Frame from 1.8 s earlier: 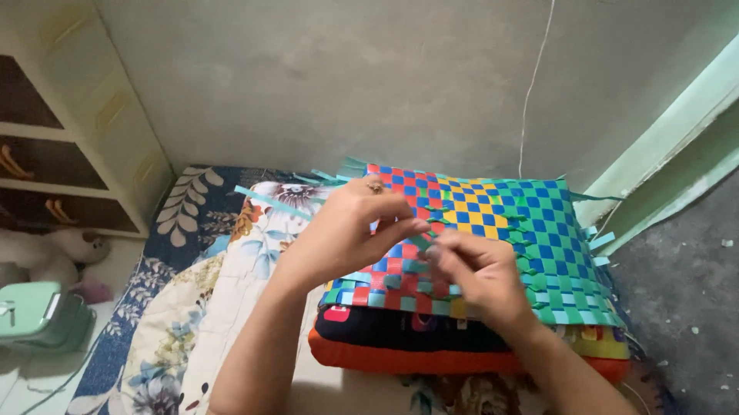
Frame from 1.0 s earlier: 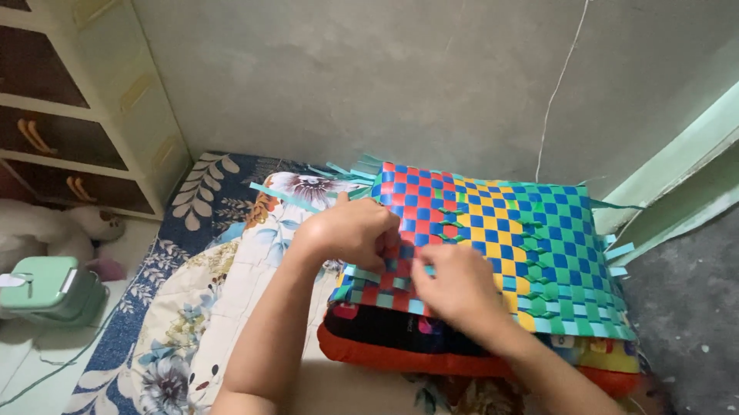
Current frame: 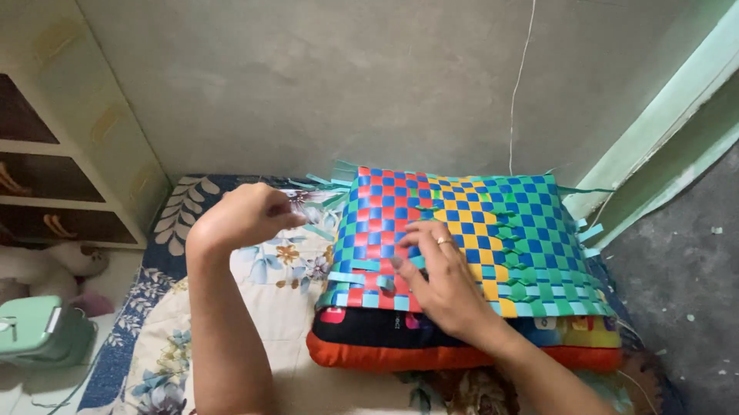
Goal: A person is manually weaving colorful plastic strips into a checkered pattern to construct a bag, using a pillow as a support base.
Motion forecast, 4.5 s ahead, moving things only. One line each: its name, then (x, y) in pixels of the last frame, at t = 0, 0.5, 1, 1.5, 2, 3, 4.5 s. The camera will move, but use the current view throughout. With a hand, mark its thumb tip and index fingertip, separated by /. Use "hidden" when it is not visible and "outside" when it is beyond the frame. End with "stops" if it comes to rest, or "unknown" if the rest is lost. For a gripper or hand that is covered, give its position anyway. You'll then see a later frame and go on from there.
light blue plastic strip: (335, 240) (370, 270) (359, 267) (368, 273) (345, 258) (366, 264) (364, 255)
left hand: (298, 228)/(284, 225) (353, 286)/(350, 264) (346, 263)/(334, 249) (358, 286)/(363, 268) (304, 255)/(288, 248) (346, 235)/(348, 225) (345, 253)/(335, 241)
right hand: (396, 258)/(402, 248) (384, 268)/(398, 256) (371, 280)/(388, 249) (375, 285)/(384, 255) (371, 296)/(382, 247) (387, 259)/(402, 282) (377, 247)/(394, 257)

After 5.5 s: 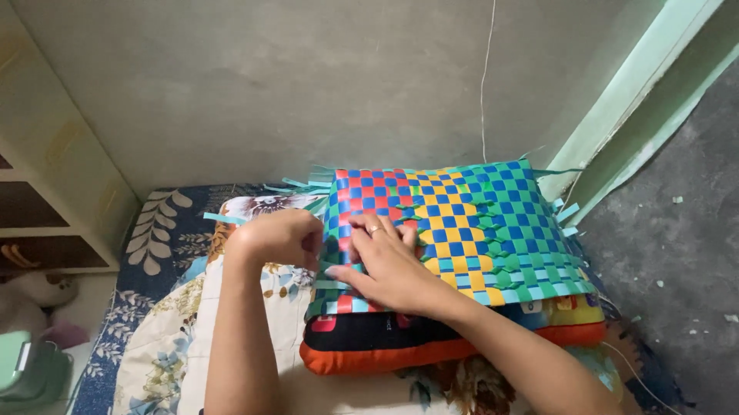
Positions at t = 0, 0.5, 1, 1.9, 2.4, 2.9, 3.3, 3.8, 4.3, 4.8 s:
colorful checkered woven bag: (441, 236) (441, 236) (441, 236) (438, 203) (484, 245) stops
black and orange pillow: (448, 337) (448, 337) (448, 337) (425, 285) (467, 334) stops
left hand: (314, 274)/(310, 258) (258, 249)/(256, 242) (373, 324)/(385, 232) (381, 235)/(411, 195) (497, 342)/(532, 283) (535, 320)/(545, 286) (535, 331)/(544, 299) (526, 341)/(542, 308) (526, 348)/(553, 325) (529, 344)/(540, 329)
right hand: (338, 271)/(360, 263) (348, 315)/(350, 265) (488, 323)/(483, 253) (498, 316)/(503, 282) (531, 289)/(521, 264) (520, 293)/(507, 293) (539, 316)/(526, 323) (529, 280)/(521, 280) (517, 282)/(512, 285) (508, 276)/(502, 276)

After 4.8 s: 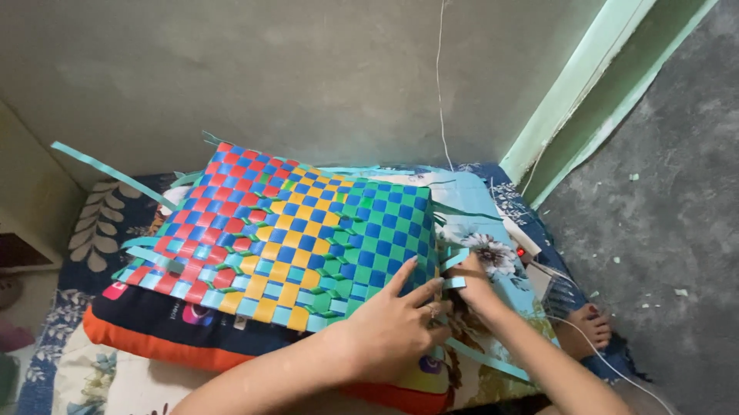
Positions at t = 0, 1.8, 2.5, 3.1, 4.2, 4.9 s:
light blue plastic strip: hidden hidden (447, 293) (433, 293) (414, 287) (425, 290)
left hand: (422, 345)/(440, 327) (434, 353)/(448, 314) (353, 343)/(376, 280) (367, 359)/(392, 284) (375, 356)/(396, 290) (396, 368)/(408, 281)
right hand: (444, 264)/(439, 264) (626, 271)/(640, 217) (452, 293)/(452, 299) (429, 294)/(429, 298) (428, 288)/(431, 302) (435, 292)/(433, 299)

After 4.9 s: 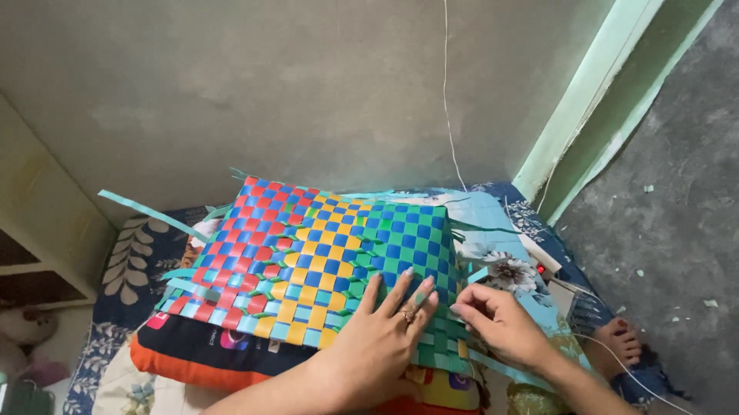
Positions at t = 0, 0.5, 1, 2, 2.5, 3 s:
light blue plastic strip: (450, 309) (442, 305) (453, 311) (455, 310) (458, 312) (402, 311)
left hand: (428, 386)/(435, 299) (439, 375)/(432, 285) (440, 375)/(438, 289) (411, 296)/(415, 275) (391, 282)/(394, 271) (376, 340)/(383, 330)
right hand: (460, 310)/(459, 318) (452, 312)/(458, 317) (468, 331)/(472, 331) (482, 322)/(476, 312) (487, 292)/(491, 294) (421, 342)/(423, 300)

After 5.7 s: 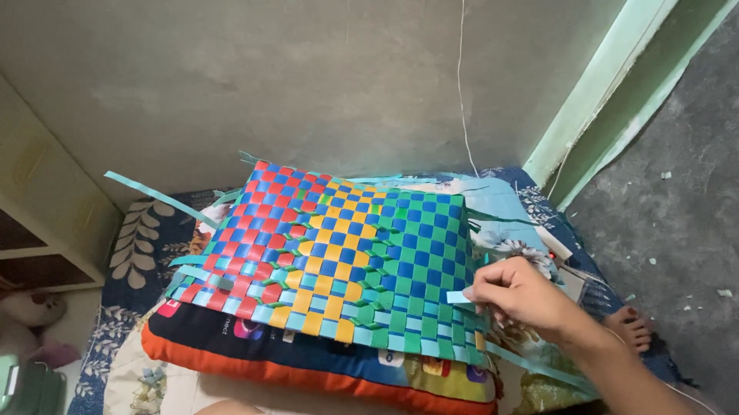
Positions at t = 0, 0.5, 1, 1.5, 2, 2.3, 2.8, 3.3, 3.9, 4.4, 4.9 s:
light blue plastic strip: (461, 297) (454, 301) (461, 294) (451, 295) (453, 302) (452, 296) (451, 297) (443, 290) (429, 292) (433, 289) (464, 300)
right hand: (471, 293)/(485, 314) (464, 299)/(479, 317) (469, 289)/(481, 308) (460, 291)/(472, 310) (461, 294)/(479, 309) (456, 284)/(473, 301) (451, 282)/(464, 301) (442, 291)/(453, 312) (437, 295)/(447, 303) (439, 289)/(443, 295) (396, 388)/(395, 372)

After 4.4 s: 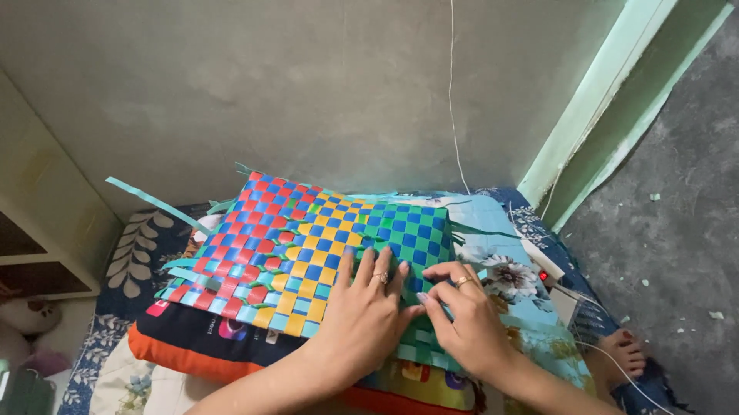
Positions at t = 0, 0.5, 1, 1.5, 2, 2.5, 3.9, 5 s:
light blue plastic strip: (420, 300) (451, 311) (389, 292) (329, 265) (313, 239) (316, 263) (398, 228) (412, 283)
left hand: (421, 306)/(401, 261) (409, 288)/(403, 262) (318, 235)/(313, 247) (193, 200)/(229, 241) (189, 168)/(207, 214) (254, 208)/(282, 210) (335, 248)/(341, 235) (364, 291)/(370, 278)
right hand: (426, 299)/(430, 306) (381, 398)/(380, 381) (388, 387)/(384, 366) (403, 364)/(394, 340) (447, 330)/(414, 294) (400, 319)/(401, 282) (430, 278)/(423, 283) (429, 302)/(433, 281)

